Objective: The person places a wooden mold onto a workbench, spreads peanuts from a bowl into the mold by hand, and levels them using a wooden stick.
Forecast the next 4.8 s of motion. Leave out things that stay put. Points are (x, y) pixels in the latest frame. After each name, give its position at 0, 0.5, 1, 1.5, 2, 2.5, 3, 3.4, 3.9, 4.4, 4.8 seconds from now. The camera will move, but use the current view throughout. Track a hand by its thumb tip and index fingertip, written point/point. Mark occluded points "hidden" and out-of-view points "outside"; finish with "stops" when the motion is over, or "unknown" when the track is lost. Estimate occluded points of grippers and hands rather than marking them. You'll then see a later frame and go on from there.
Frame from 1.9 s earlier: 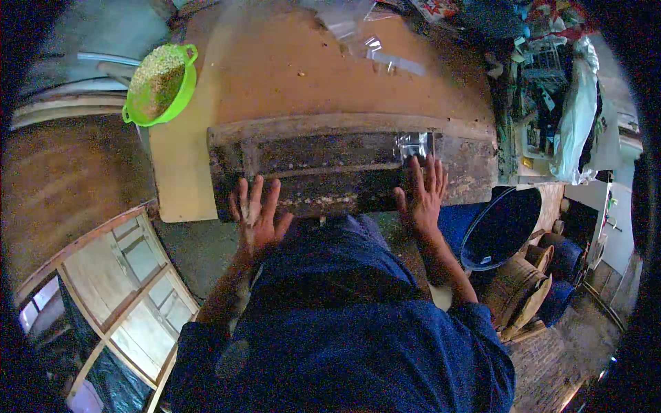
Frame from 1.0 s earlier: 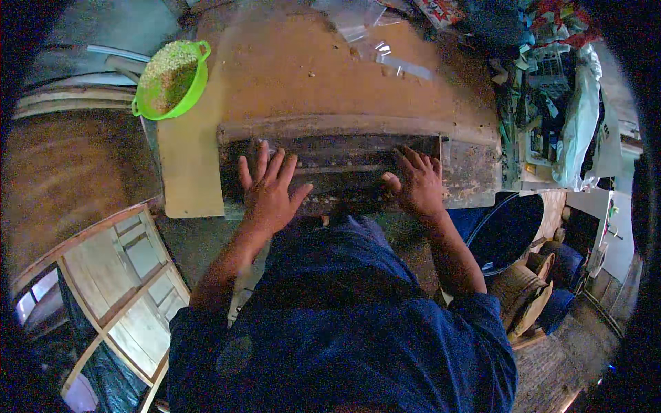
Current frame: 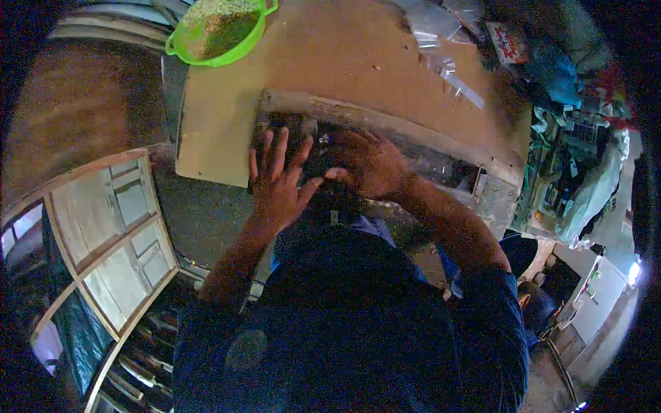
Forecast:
clear plastic sheet: (377, 160) (376, 156) (381, 158) (384, 166) (391, 167) (396, 170) (400, 168) stops
left hand: (319, 177)/(309, 139) (318, 174)/(307, 137) (312, 176)/(304, 137) (401, 201)/(405, 168) (402, 189)/(404, 164) (405, 198)/(421, 173) (403, 197)/(418, 182) (414, 216)/(413, 182) (420, 211)/(427, 175) (443, 207)/(441, 174) (442, 204)/(446, 175)
right hand: (330, 175)/(335, 147) (319, 180)/(322, 148) (354, 172)/(362, 153) (414, 188)/(421, 171) (461, 187)/(474, 176) (456, 183)/(472, 174) (459, 195)/(481, 176) (449, 187)/(465, 165) (479, 191)/(477, 190) (473, 194)/(472, 194) (474, 193)/(474, 194)

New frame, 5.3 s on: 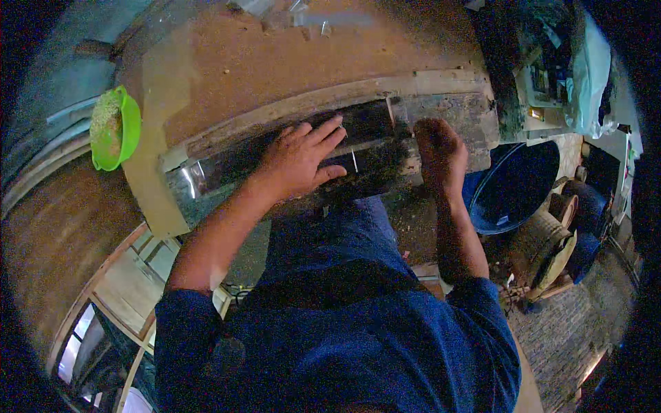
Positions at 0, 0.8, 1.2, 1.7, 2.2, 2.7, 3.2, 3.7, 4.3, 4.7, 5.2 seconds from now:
left hand: (341, 173)/(341, 131) (319, 171)/(310, 134) (317, 170)/(307, 132) (310, 166)/(297, 132) (266, 166)/(253, 132) (243, 176)/(220, 142) (233, 178)/(205, 147) (334, 185)/(335, 142) (342, 172)/(337, 137) (343, 172)/(343, 134) (337, 173)/(341, 132)
right hand: (419, 131)/(423, 127) (354, 141)/(365, 129) (348, 139)/(350, 122) (360, 138)/(365, 119) (337, 137)/(330, 102) (344, 150)/(367, 82) (384, 142)/(421, 92) (439, 151)/(456, 125) (389, 138)/(407, 113) (416, 119)/(419, 118) (424, 121)/(431, 115)

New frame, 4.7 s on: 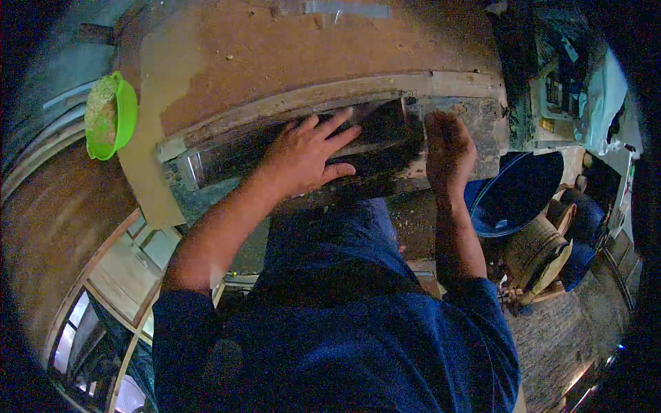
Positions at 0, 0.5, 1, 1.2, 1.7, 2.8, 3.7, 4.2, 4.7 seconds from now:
clear plastic sheet: (299, 145) (299, 144) (297, 143) (296, 144) (291, 145) (286, 143) (276, 157) (276, 151) (274, 150)
left hand: (351, 171)/(353, 130) (344, 170)/(351, 128) (322, 171)/(314, 133) (315, 169)/(308, 132) (256, 166)/(238, 130) (242, 168)/(217, 133) (227, 176)/(182, 147) stops
right hand: (430, 122)/(433, 120) (440, 125)/(448, 120) (352, 148)/(362, 127) (357, 145)/(363, 124) (353, 136)/(354, 96) (366, 129)/(397, 79) (310, 185)/(309, 131) (241, 192)/(240, 154) (233, 189)/(235, 158)

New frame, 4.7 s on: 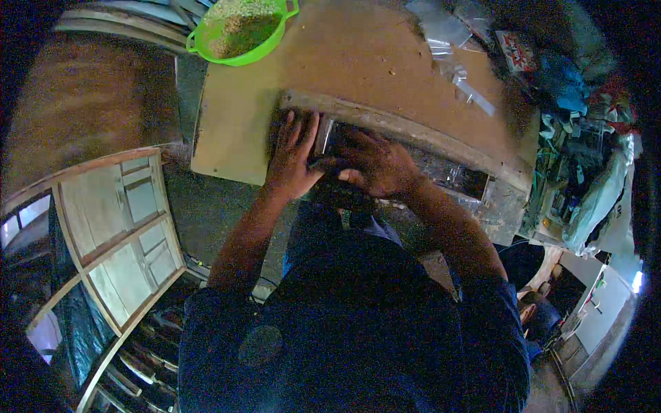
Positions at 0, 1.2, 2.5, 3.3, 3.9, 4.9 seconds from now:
wooden stick: hidden hidden hidden (459, 189) (473, 183) (483, 185)
left hand: (334, 161)/(315, 114) (384, 173)/(398, 140) (421, 182)/(439, 147) (424, 148)/(425, 138) (434, 142)/(428, 137) (421, 158)/(435, 134)
right hand: (345, 175)/(347, 150) (446, 202)/(457, 187) (539, 189)/(541, 187) (449, 238)/(447, 230) (455, 226)/(457, 217) (474, 218)/(474, 215)

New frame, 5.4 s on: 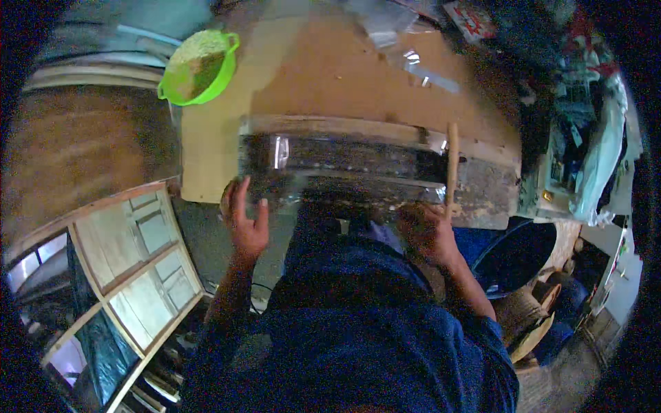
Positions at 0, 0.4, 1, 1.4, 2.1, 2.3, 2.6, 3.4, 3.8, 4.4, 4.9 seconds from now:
green plastic colander bowl: (198, 68) (198, 68) (198, 71) (208, 106) (290, 225) (279, 225) (279, 222) (351, 222) (409, 227) (458, 268) (476, 293)
left hand: (263, 200)/(249, 178) (228, 179)/(212, 164) (198, 93)/(200, 90) (192, 158)/(193, 142) (242, 231)/(253, 207) (247, 239)/(245, 202) (246, 240)/(247, 204) (300, 218)/(317, 192) (359, 206)/(376, 195) (425, 283)/(425, 245) (447, 299)/(446, 272)
right hand: (405, 222)/(405, 213) (379, 183)/(382, 166) (395, 192)/(396, 176) (337, 231)/(361, 164) (348, 248)/(393, 177) (341, 244)/(384, 176) (345, 233)/(387, 173) (419, 229)/(458, 184) (466, 263)/(500, 223) (460, 303)/(458, 288) (440, 303)/(446, 299)

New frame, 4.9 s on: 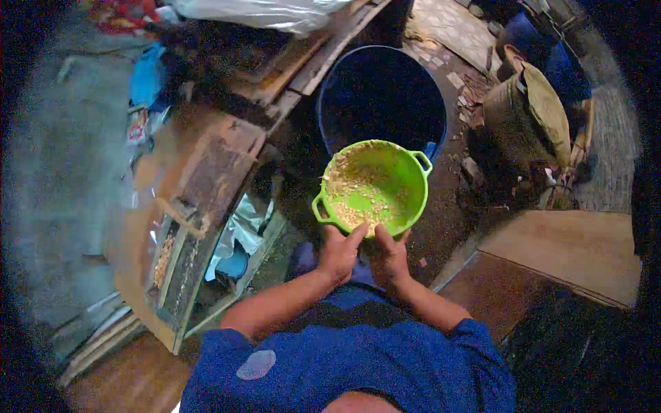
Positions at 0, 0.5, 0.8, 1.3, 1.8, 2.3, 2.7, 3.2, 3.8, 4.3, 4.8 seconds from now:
green plastic colander bowl: (374, 189) (401, 152) (366, 151) (368, 145) (345, 138) (333, 143) (345, 122) (331, 144) (327, 147) (344, 140) (407, 166)
left hand: (366, 224)/(348, 208) (325, 173)/(318, 167) (317, 126)/(301, 120) (317, 113)/(306, 111) (320, 111)/(301, 114) (311, 118)/(295, 121) (320, 111)/(301, 117) (316, 115)/(300, 117) (318, 114)/(302, 116) (319, 117)/(303, 112) (376, 197)/(361, 187)
right hand: (376, 230)/(404, 213) (392, 177)/(434, 155) (374, 174)/(386, 142) (361, 151)/(382, 142) (331, 151)/(343, 147) (335, 145)/(344, 142) (331, 136)/(338, 134) (339, 145)/(346, 143) (334, 153)/(341, 149) (362, 148)/(370, 132) (421, 185)/(432, 173)

